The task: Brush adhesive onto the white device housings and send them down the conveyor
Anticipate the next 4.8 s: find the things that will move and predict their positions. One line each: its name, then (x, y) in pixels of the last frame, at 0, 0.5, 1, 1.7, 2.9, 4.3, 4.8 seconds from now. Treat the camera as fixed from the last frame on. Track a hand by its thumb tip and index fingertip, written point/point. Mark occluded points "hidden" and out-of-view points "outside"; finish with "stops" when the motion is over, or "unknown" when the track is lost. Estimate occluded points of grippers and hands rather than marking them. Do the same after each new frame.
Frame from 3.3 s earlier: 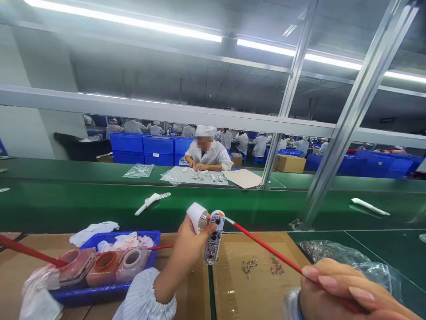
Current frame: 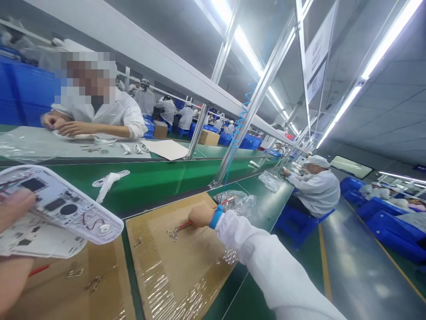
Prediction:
red-handled brush: (194, 221) (199, 216) (206, 208) (170, 251) (179, 236) hidden hidden
white device housing: hidden hidden (63, 225) (98, 237) (110, 233) (158, 169) (169, 174)
right hand: (193, 227)/(195, 222) (191, 227)/(190, 223) (195, 213)/(194, 215) (153, 245)/(138, 255) (161, 244)/(153, 246) unknown

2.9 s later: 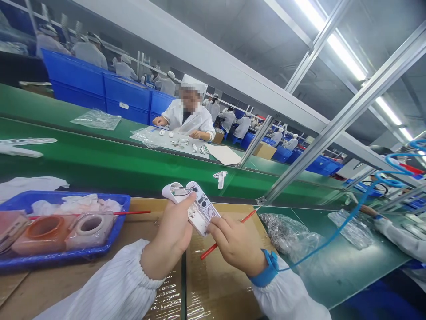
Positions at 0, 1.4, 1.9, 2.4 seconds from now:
red-handled brush: (230, 233) hidden hidden (258, 143)
white device housing: (195, 204) (225, 168) (237, 175) (258, 186)
white device housing: (220, 178) hidden hidden (228, 152)
left hand: (196, 192)/(192, 188) (202, 160)/(200, 162) unknown

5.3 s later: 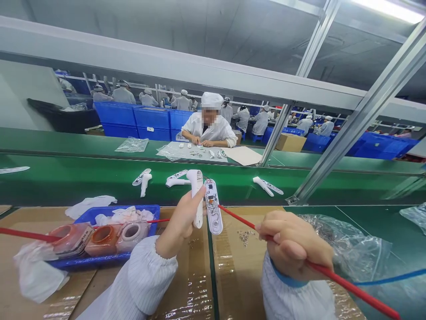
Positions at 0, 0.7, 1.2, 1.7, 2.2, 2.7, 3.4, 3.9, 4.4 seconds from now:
red-handled brush: (293, 252) (324, 210) (319, 204) (344, 211) (324, 221) (321, 233) (337, 230) (262, 223) hidden
white device housing: (206, 200) (251, 177) (266, 184) stops
white device housing: (178, 180) (178, 180) (202, 173) (228, 163) (221, 186) (213, 188) (210, 189) (200, 187) (198, 186)
left hand: (207, 186)/(209, 188) (230, 169)/(227, 172) (202, 171)/(198, 170) (220, 166)/(212, 158) (216, 185)/(208, 175) (212, 180)/(202, 172) (211, 181)/(200, 174) (202, 177)/(196, 172) (200, 176)/(195, 172)
right hand: (285, 244)/(270, 246) (323, 195)/(303, 201) (323, 190)/(300, 197) (333, 196)/(348, 200) (311, 206)/(331, 210) (308, 218)/(315, 219) (317, 211)/(321, 206) (242, 226)/(245, 227) unknown

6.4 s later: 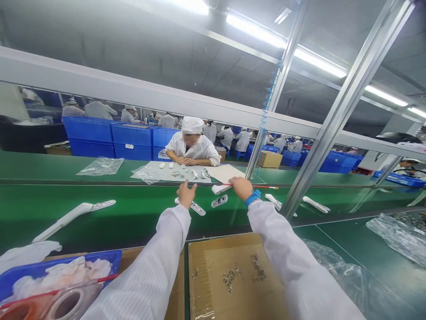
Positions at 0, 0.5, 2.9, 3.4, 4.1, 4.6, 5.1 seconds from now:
red-handled brush: hidden (248, 180) hidden (314, 238) (297, 235) (217, 191) (227, 211)
white device housing: (192, 205) (282, 233) stops
white device housing: hidden hidden hidden (197, 231) (223, 244) stops
white device housing: (75, 214) (75, 214) (75, 214) (75, 214) (133, 211) (206, 207) hidden
left hand: (198, 184)/(194, 179) (214, 194)/(205, 175) (191, 226)/(184, 216) (211, 197)/(208, 197) unknown

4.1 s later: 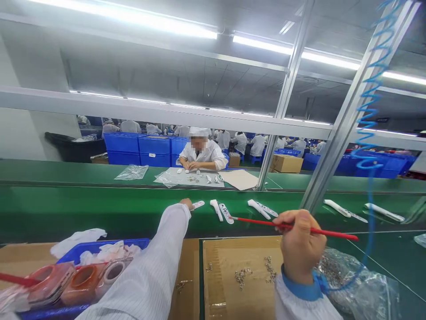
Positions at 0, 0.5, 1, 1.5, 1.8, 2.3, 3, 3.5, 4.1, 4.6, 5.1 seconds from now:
red-handled brush: (296, 228) (226, 191) (232, 205) (226, 220) (240, 225) (239, 228) (298, 242) (282, 260) (292, 256) (286, 262) (280, 265)
white device housing: (187, 205) (211, 199) hidden (163, 268) (174, 247) (190, 241) (186, 232) (185, 229) (185, 228) (184, 227) (178, 232)
right hand: (302, 212)/(284, 223) (214, 197)/(219, 193) (215, 214)/(213, 212) (206, 227)/(206, 225) (212, 223)/(215, 221) (212, 224)/(217, 229) (408, 291)/(338, 261) (332, 270)/(299, 273) (322, 252)/(299, 265) (300, 247)/(282, 261) unknown

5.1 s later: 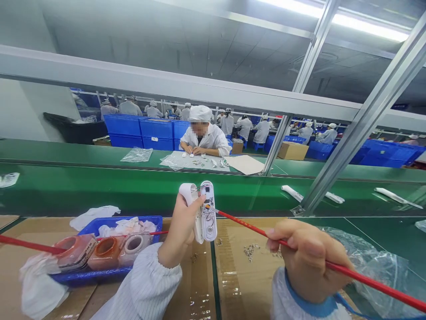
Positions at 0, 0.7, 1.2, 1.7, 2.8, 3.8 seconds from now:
red-handled brush: (312, 242) (303, 246) (311, 246) (365, 213) (303, 251) (235, 234)
white device housing: (201, 209) (202, 209) (204, 210) (190, 200) (179, 195) (193, 202)
left hand: (206, 193)/(195, 189) (208, 196)/(196, 190) (208, 195)/(197, 191) (189, 187)/(184, 183) (177, 182)/(175, 178) (192, 190)/(184, 188)

